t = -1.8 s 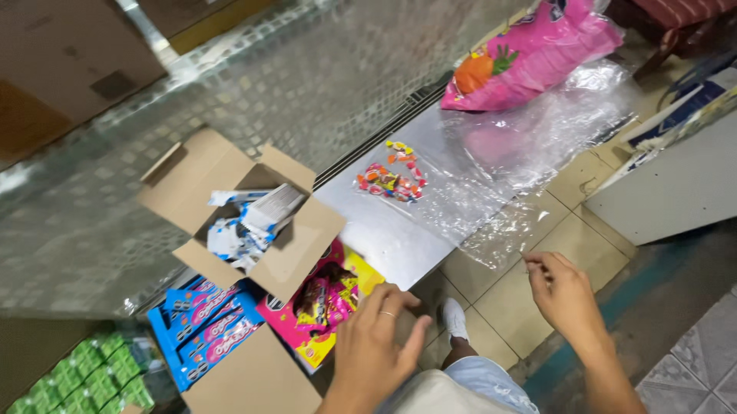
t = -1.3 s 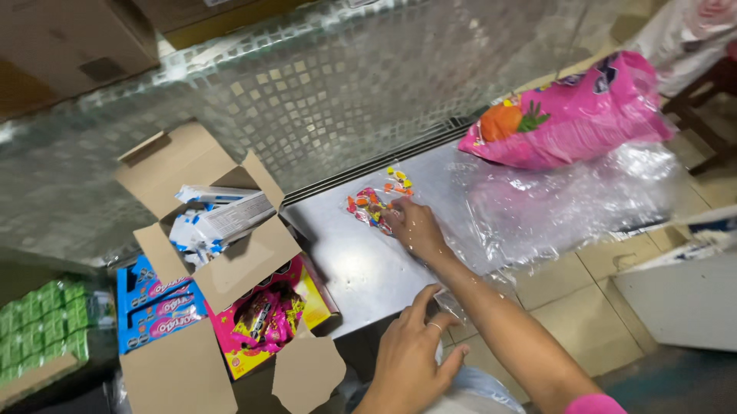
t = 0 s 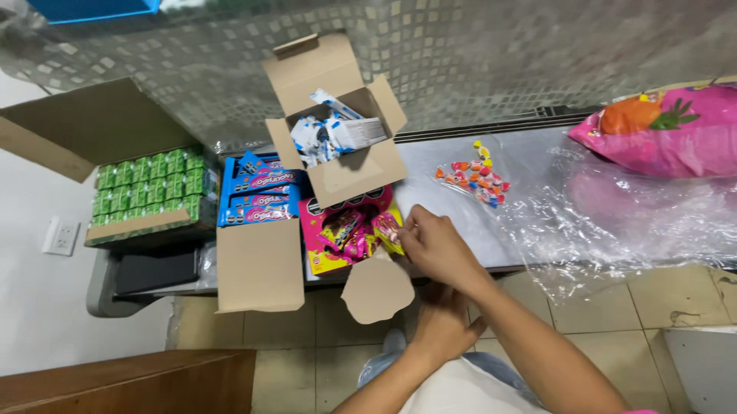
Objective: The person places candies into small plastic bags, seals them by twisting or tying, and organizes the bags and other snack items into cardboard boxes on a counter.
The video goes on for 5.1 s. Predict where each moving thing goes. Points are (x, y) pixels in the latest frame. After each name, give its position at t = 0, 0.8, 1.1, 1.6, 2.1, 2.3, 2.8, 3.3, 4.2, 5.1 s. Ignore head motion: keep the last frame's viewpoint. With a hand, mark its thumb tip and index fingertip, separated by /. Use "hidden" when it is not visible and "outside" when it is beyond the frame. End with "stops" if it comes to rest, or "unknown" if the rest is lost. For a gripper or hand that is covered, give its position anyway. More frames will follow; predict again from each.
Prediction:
clear plastic bag: (532, 213) (532, 213) (532, 213) (708, 211) outside outside outside outside outside (692, 264)
handful of small wrapped candies: (474, 178) (474, 178) (474, 178) (600, 262) outside outside outside (685, 122) hidden hidden
pink and yellow wrapped chocolate: (388, 231) (358, 220) (371, 227) hidden hidden hidden hidden hidden hidden hidden
left hand: (485, 324)/(469, 294) (378, 267)/(358, 244) (499, 340)/(499, 281) outside outside outside outside outside outside (663, 252)/(657, 263)
right hand: (405, 239)/(408, 246) (425, 301)/(428, 303) (557, 298)/(568, 294) (688, 362)/(660, 318) outside outside outside outside outside outside

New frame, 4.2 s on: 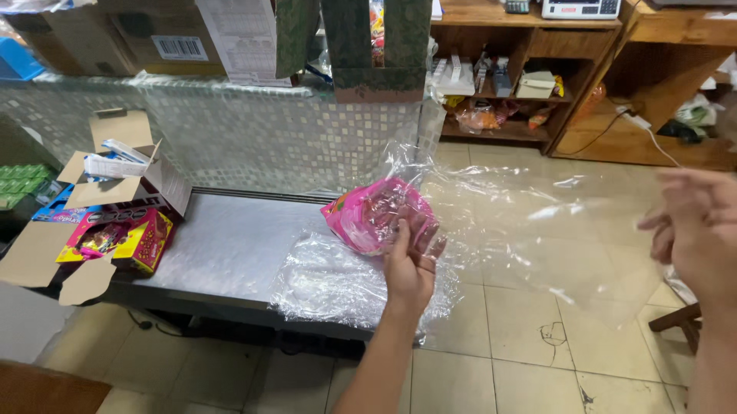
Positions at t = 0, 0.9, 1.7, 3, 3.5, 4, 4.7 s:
clear plastic bag: (530, 236) (372, 337) (369, 292) hidden hidden hidden hidden
clear bag of assorted candies: hidden hidden hidden outside outside outside (177, 265)
left hand: (406, 229)/(411, 216) (294, 306)/(275, 311) (339, 302)/(348, 270) outside outside outside (171, 245)/(189, 227)
right hand: (680, 177)/(664, 176) (446, 295)/(447, 302) (357, 303)/(373, 271) unknown

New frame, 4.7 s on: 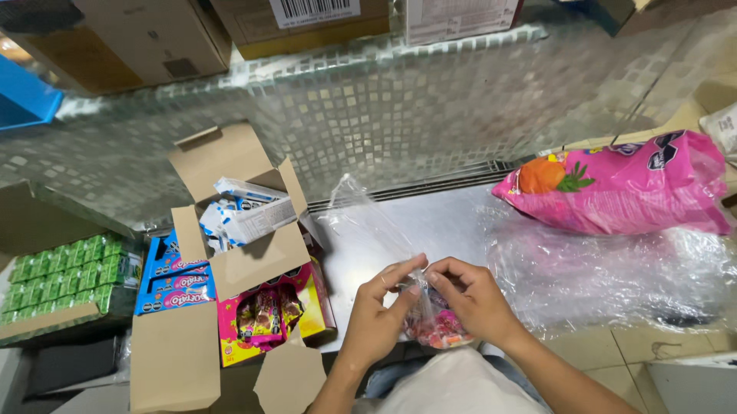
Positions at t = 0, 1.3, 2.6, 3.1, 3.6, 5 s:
clear bag of assorted candies: (432, 316) (427, 325) (417, 322) (411, 313) (405, 317) (406, 299)
left hand: (419, 294)/(427, 263) (421, 303)/(430, 273) (421, 305)/(412, 307) (398, 283)/(392, 286) (388, 274)/(387, 289) (374, 266)/(384, 243)
right hand: (431, 282)/(425, 285) (443, 279)/(453, 275) (446, 288)/(444, 289) (445, 276)/(463, 290) (434, 291)/(429, 312) (467, 256)/(475, 251)

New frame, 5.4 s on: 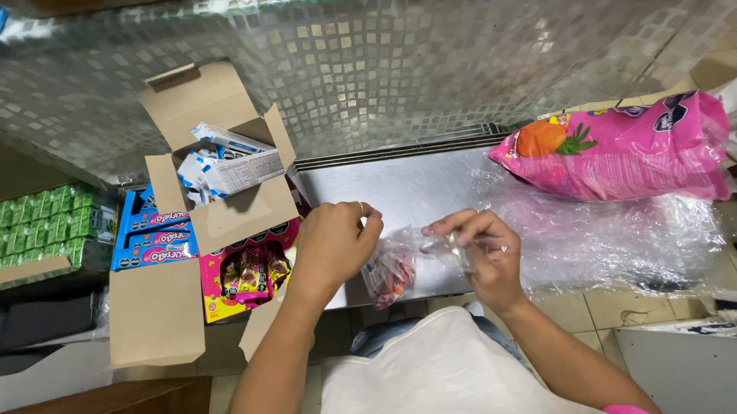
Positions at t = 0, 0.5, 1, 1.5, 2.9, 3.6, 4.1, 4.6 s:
clear bag of assorted candies: (394, 267) (397, 258) (403, 251) (407, 246) (397, 234) (404, 235) (413, 237) (407, 246)
left hand: (372, 225)/(376, 231) (401, 218)/(399, 218) (407, 231)/(411, 184) (383, 223)/(396, 174) (382, 208)/(391, 191) (392, 226)/(384, 218) (407, 238)/(397, 226) (420, 232)/(406, 226)
right hand: (455, 248)/(467, 249) (399, 241)/(413, 238) (394, 215)/(392, 196) (409, 205)/(421, 185) (441, 184)/(448, 171) (422, 206)/(402, 201) (408, 195)/(408, 191) (424, 212)/(428, 202)

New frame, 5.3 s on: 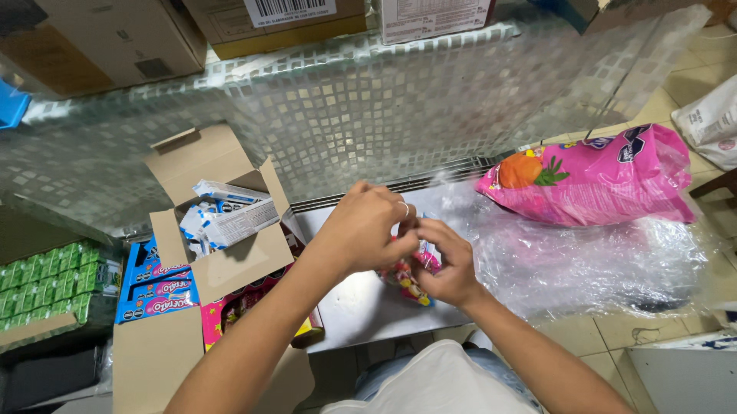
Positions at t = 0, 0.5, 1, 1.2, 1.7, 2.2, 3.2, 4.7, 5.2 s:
clear bag of assorted candies: (410, 274) (421, 273) (410, 267) (397, 268) (401, 235) (378, 239) (376, 250) (370, 242) (370, 242)
yellow and blue lollipop: hidden hidden hidden hidden hidden hidden (368, 234) outside hidden
white and blue Hamlet chocolate bar: hidden hidden (431, 227) (411, 231) (402, 238) (390, 246) stops
left hand: (419, 242)/(396, 245) (451, 244)/(455, 248) (442, 265)/(421, 220) (410, 251)/(397, 219) (382, 230)/(391, 236) (447, 319)/(434, 298) (402, 300)/(367, 270) outside outside
right hand: (408, 264)/(412, 245) (445, 249)/(444, 240) (487, 218)/(483, 217) (482, 217)/(477, 215) (483, 236)/(485, 207) (483, 302)/(491, 293) (393, 269)/(387, 257) (62, 19)/(37, 14) outside

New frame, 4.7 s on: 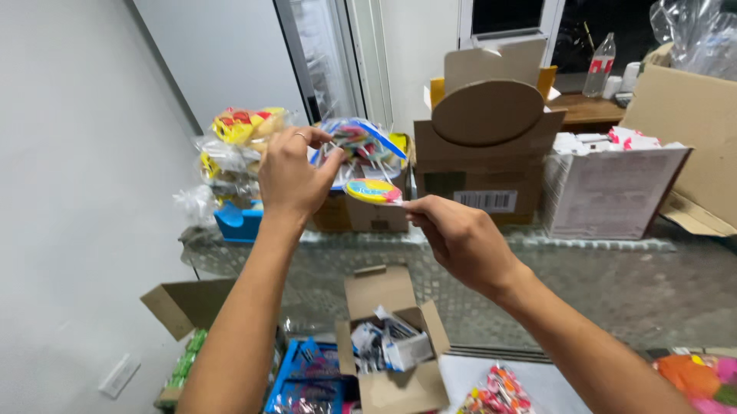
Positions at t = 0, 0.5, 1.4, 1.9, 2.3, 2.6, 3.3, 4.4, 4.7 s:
clear bag of assorted candies: (497, 394) (497, 394) (497, 394) (497, 394) (497, 394) outside outside stops
white and blue Hamlet chocolate bar: outside outside outside outside outside outside outside (401, 324) (394, 319)
left hand: (342, 159)/(330, 150) (334, 139)/(331, 139) (374, 271)/(370, 245) outside outside outside outside (409, 320)/(399, 306) outside
right hand: (417, 219)/(408, 216) (353, 145)/(358, 141) (468, 403)/(473, 394) outside outside outside outside outside outside

